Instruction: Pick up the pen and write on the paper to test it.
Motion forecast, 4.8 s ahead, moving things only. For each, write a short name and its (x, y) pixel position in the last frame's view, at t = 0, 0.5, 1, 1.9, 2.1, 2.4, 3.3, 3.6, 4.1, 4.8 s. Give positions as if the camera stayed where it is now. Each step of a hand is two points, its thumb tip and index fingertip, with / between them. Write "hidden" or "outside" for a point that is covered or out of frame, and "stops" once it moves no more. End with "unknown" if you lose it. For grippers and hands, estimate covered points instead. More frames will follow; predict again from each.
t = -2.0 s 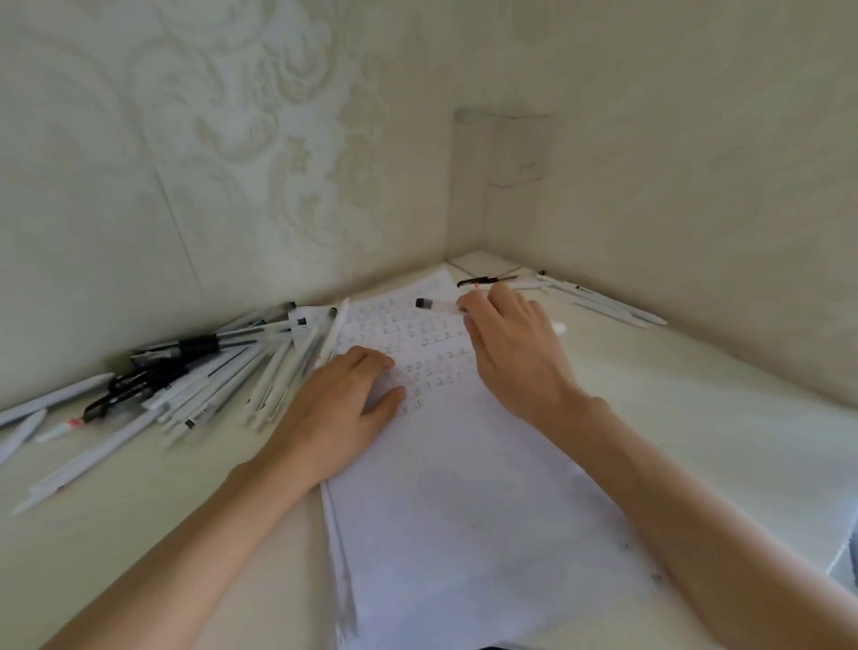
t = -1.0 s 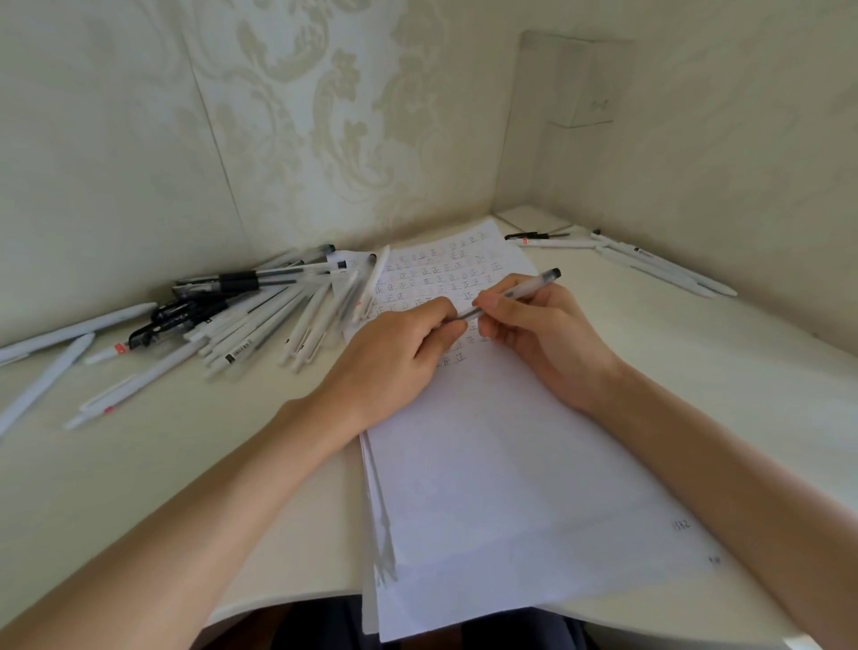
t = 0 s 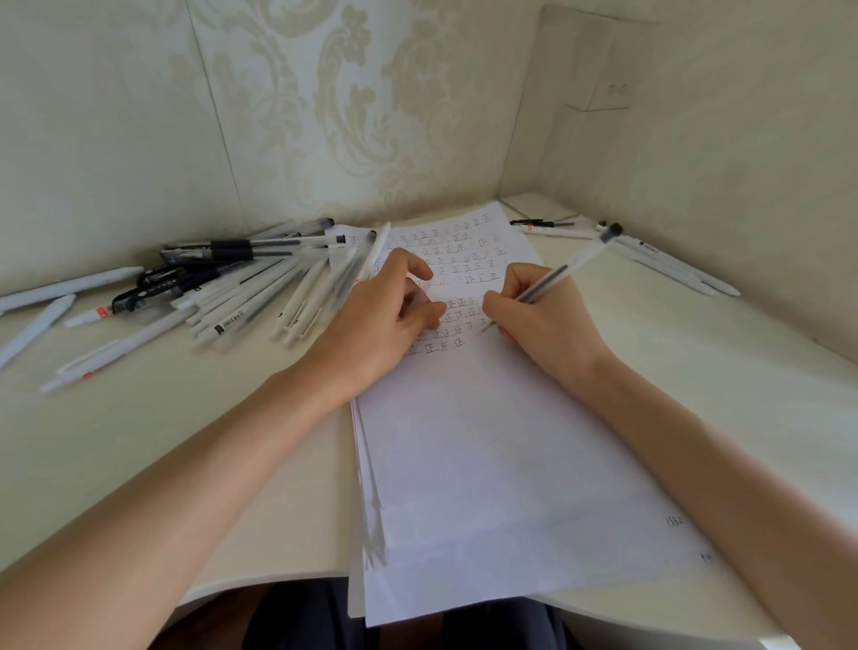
clear gel pen with dark end: (550, 279) (538, 285) (541, 285) (571, 273) (543, 286) (545, 288) (244, 256) (303, 292) stops
white click pen with orange label: (556, 232) (556, 232) (556, 232) (556, 232) (556, 232) (556, 232) (556, 232) (556, 232) (551, 237) (556, 292)
left hand: (443, 299)/(434, 280) (441, 289)/(420, 284) (445, 283)/(433, 297) (470, 318)/(446, 296) (477, 319)/(457, 307) (476, 324)/(434, 338) (262, 292)/(237, 285) (469, 300)/(456, 270) (466, 312)/(458, 287) (415, 295)/(417, 291)
right hand: (489, 303)/(512, 310) (481, 307)/(509, 312) (477, 305)/(503, 317) (519, 247)/(509, 289) (499, 248)/(487, 295) (488, 254)/(482, 303) (492, 307)/(483, 319) (564, 264)/(547, 260) (555, 230)/(554, 225) (484, 277)/(545, 314)

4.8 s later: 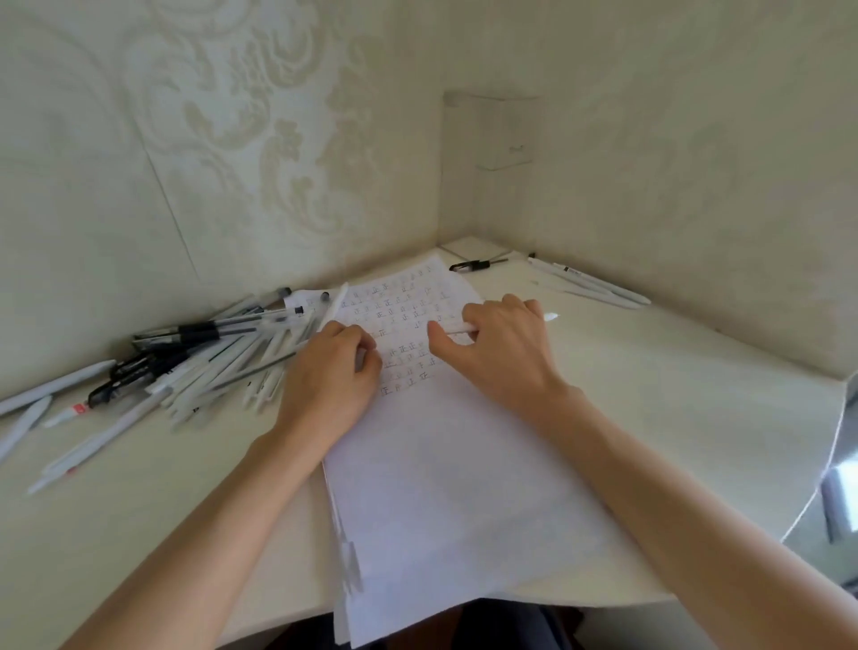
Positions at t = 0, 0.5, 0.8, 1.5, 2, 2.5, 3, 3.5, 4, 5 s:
white click pen with orange label: (489, 326) (511, 308) (506, 303) (490, 307) (490, 307) (500, 314) (464, 346) (440, 326) (258, 316) (312, 329)
left hand: (371, 346)/(373, 342) (406, 353)/(396, 352) (453, 387)/(419, 342) (441, 397)/(424, 339) (440, 397)/(422, 339) (438, 395)/(423, 339) (439, 394)/(420, 343) (442, 393)/(450, 357) (240, 344)/(229, 325) (440, 377)/(440, 349)
right hand: (427, 322)/(483, 346) (486, 279)/(458, 295) (429, 316)/(455, 337) (441, 342)/(466, 343) (439, 345)/(460, 345) (425, 320)/(452, 336) (468, 299)/(460, 284) (447, 301)/(437, 285) (467, 300)/(454, 293) (495, 259)/(497, 251)

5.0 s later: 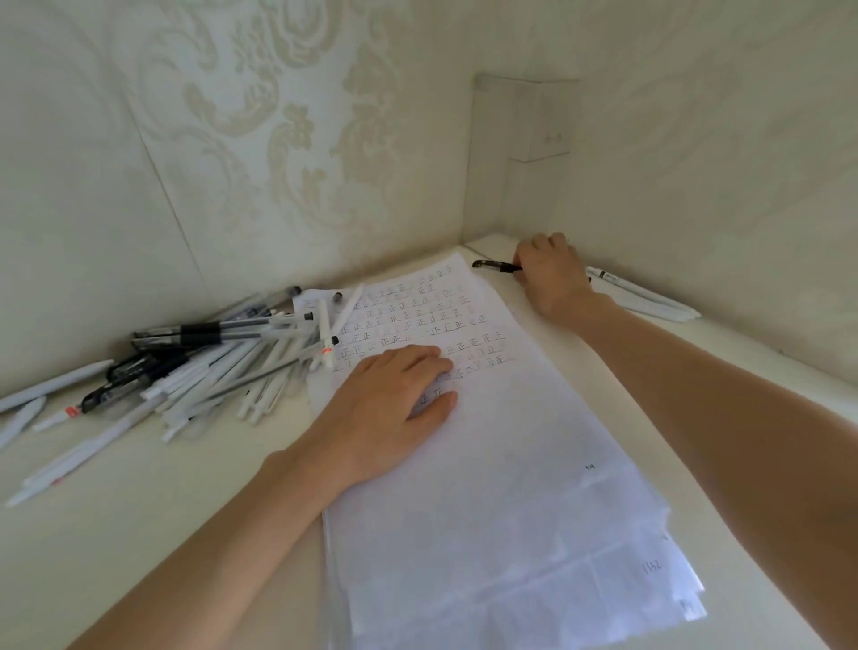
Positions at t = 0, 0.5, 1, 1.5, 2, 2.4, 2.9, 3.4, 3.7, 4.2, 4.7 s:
clear pen with black grip: (509, 268) (466, 353) (480, 327) (481, 358) (534, 323) (521, 314) (523, 314) (522, 311) (546, 317) (507, 343) (417, 257)
left hand: (454, 397)/(457, 362) (434, 361)/(425, 330) (423, 348)/(427, 339) (456, 374)/(436, 379) (474, 394)/(442, 358) (474, 390)/(450, 349) (475, 391)/(450, 347) (431, 369)/(421, 331) (426, 366)/(423, 331) (445, 376)/(447, 364) (388, 310)/(389, 303)
right hand: (523, 261)/(525, 252) (463, 347)/(458, 341) (486, 315)/(482, 331) (479, 349)/(483, 360) (480, 346)/(498, 350) (477, 343)/(494, 346) (479, 343)/(496, 346) (484, 340)/(505, 344) (481, 291)/(499, 328) (469, 304)/(475, 351) (472, 299)/(456, 307)

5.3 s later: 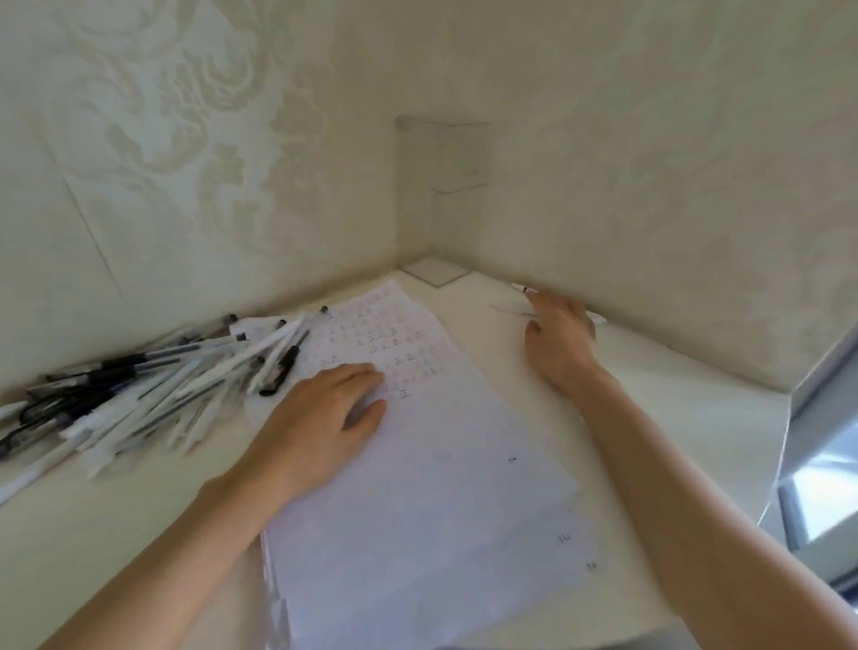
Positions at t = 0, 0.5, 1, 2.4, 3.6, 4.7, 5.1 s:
plain white click pen: (536, 308) (539, 303) (484, 333) (457, 334) (482, 327) (307, 312) (297, 360)
left hand: (386, 402)/(386, 365) (384, 402)/(387, 373) (380, 396)/(382, 382) (412, 416)/(393, 368) (408, 413)/(388, 367) (312, 344)/(330, 320) (375, 361)/(382, 324)
right hand: (537, 323)/(530, 298) (521, 297)/(524, 299) (417, 338)/(456, 315) (411, 358)/(438, 366) (406, 326)/(434, 355) (417, 316)/(413, 287) (484, 314)/(467, 303)

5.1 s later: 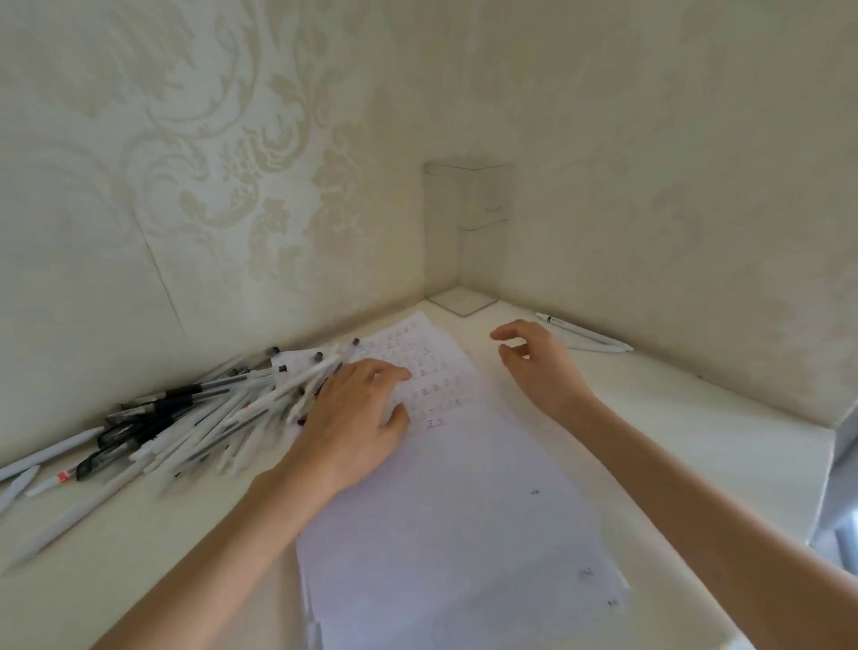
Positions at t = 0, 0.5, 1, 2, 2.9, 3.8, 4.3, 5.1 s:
white click pen with orange label: (587, 348) (565, 335) (514, 349) (497, 356) (496, 358) (470, 363) (448, 387) (368, 379)
left hand: (403, 392)/(410, 357) (465, 406)/(462, 391) (437, 422)/(429, 399) (451, 430)/(429, 392) (453, 430)/(435, 385) (457, 439)/(435, 379) (464, 452)/(466, 417) (448, 442)/(454, 407)
right hand: (507, 345)/(491, 335) (540, 330)/(537, 322) (444, 359)/(484, 354) (459, 377)/(474, 385) (462, 383)/(475, 389) (484, 348)/(476, 327) (451, 368)/(436, 349) (590, 351)/(596, 336)

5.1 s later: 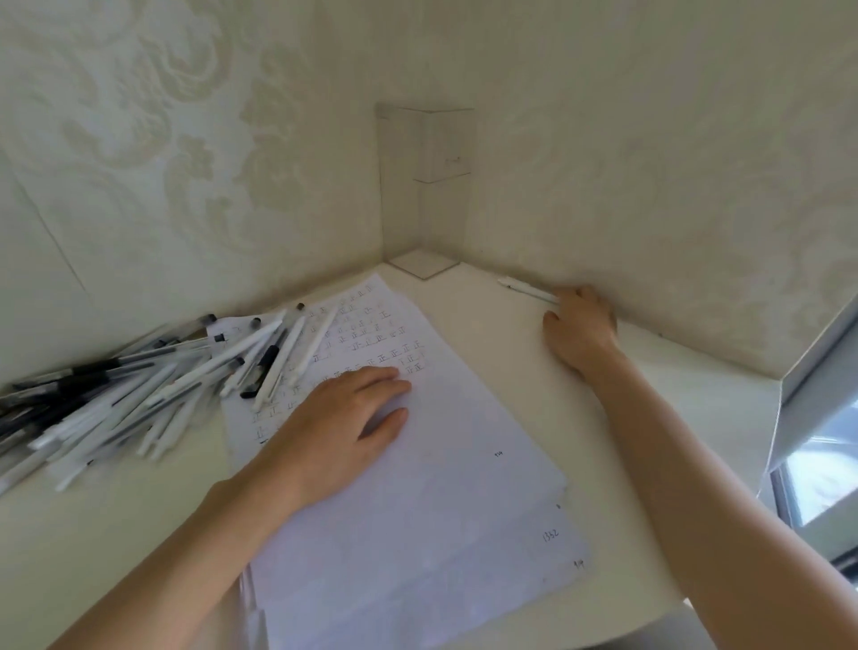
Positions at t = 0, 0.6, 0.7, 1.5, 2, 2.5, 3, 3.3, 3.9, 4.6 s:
white click pen with black label: (550, 298) (541, 316) (538, 314) (485, 306) (476, 314) (464, 314) (466, 311) (465, 314) (480, 304) (403, 362)
left hand: (406, 410)/(415, 373) (406, 412)/(416, 377) (405, 413)/(416, 378) (407, 411)/(417, 380) (439, 427)/(442, 382) (432, 432)/(450, 388) (431, 430)/(449, 387) (429, 430)/(448, 387) (403, 402)/(414, 394) (430, 439)/(430, 389)
right hand: (554, 312)/(560, 297) (531, 308)/(531, 305) (533, 311)/(530, 302) (429, 308)/(464, 306) (415, 315)/(424, 328) (430, 338)/(448, 347) (433, 337)/(451, 344) (432, 340)/(452, 348) (423, 305)/(441, 335) (402, 337)/(391, 318)

